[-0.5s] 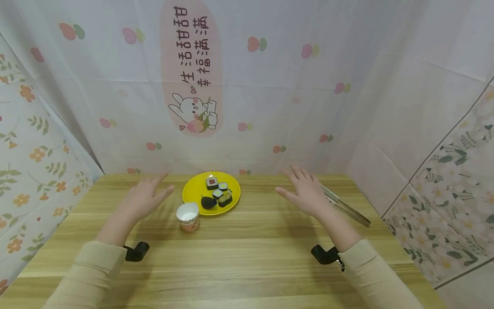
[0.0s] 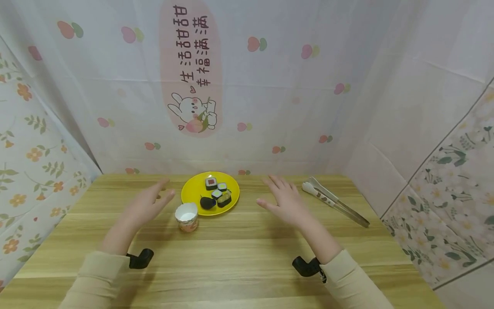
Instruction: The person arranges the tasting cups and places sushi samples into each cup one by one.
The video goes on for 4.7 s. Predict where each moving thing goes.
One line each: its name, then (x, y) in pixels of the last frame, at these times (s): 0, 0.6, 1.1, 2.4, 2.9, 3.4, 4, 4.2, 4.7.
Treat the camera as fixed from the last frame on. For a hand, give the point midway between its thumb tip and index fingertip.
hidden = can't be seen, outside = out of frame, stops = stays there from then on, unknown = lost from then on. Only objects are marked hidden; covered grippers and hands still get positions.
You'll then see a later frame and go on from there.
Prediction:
left hand: (173, 186) (173, 192) (173, 198) (185, 218) (189, 218) (191, 219) stops
right hand: (261, 189) (239, 199) (226, 205) (202, 217) (196, 220) stops

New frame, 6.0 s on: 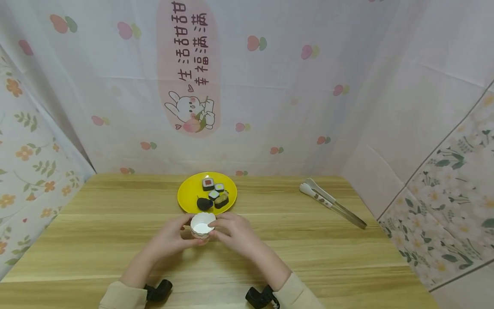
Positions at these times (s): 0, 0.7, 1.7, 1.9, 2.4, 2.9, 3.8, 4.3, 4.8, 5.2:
white patterned paper cup: (203, 225) (207, 230) (209, 231) (209, 230) (209, 229) (211, 227) (212, 225) (212, 223) (216, 218) (219, 212)
right hand: (210, 231) (217, 237) (220, 237) (220, 237) (221, 235) (222, 234) (222, 232) (224, 230) (226, 225) (230, 221)

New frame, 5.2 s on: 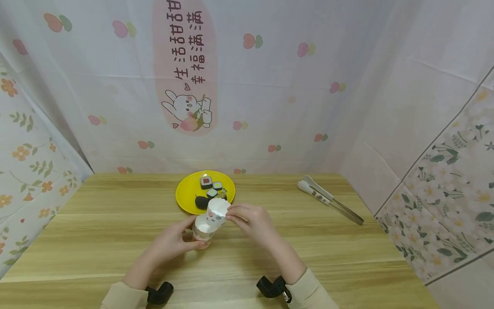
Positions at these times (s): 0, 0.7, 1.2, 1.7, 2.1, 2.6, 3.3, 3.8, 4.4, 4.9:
white patterned paper cup: (217, 210) (240, 195) (251, 193) (255, 197) (254, 200) (251, 204) stops
right hand: (228, 218) (248, 205) (256, 203) (259, 205) (259, 208) (256, 212) (256, 213) (256, 211) (251, 206) (241, 207)

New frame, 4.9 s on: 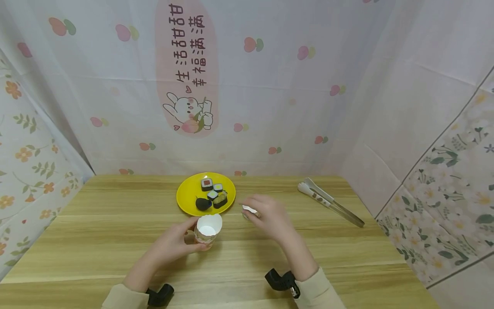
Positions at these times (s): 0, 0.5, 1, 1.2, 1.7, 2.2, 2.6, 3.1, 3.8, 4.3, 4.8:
beige-pink paper cup: (208, 227) (209, 228) (210, 229) (210, 229) (213, 228) (215, 226) (221, 220) (229, 213) (247, 201) (261, 195) (270, 194)
orange paper cup stack: (205, 236) (206, 237) (207, 237) (207, 237) (209, 237) (212, 235) (216, 232) stops
left hand: (210, 234) (212, 235) (212, 236) (213, 236) (214, 236) (216, 233) (221, 229) stops
right hand: (242, 209) (232, 220) (225, 232) (224, 233) (226, 232) (229, 230) (234, 225) (242, 218) (259, 207) (271, 201) (280, 201)

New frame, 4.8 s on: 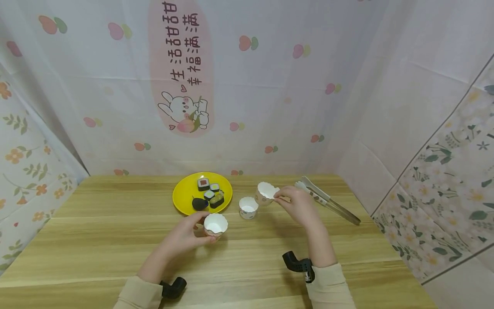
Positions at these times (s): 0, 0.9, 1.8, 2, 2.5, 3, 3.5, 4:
beige-pink paper cup: (266, 193) (271, 200) (271, 206) stops
right hand: (277, 200) (281, 206) (280, 212) (280, 212) (279, 211) (279, 208) (276, 203) (264, 203)

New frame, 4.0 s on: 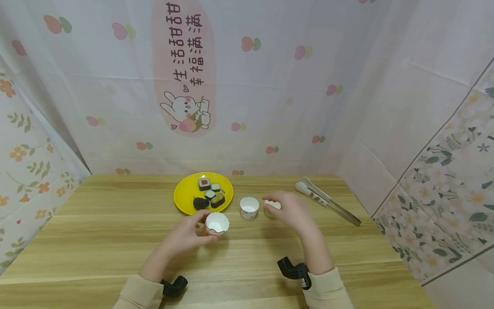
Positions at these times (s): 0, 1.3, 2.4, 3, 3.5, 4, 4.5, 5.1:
green patterned paper cup: (217, 224) (218, 223) (220, 224) (221, 224) (222, 221) (226, 217) (241, 207) (258, 198)
right hand: (265, 203) (227, 232) (228, 238) (230, 236) (232, 231) (238, 225) (251, 216) (267, 207)

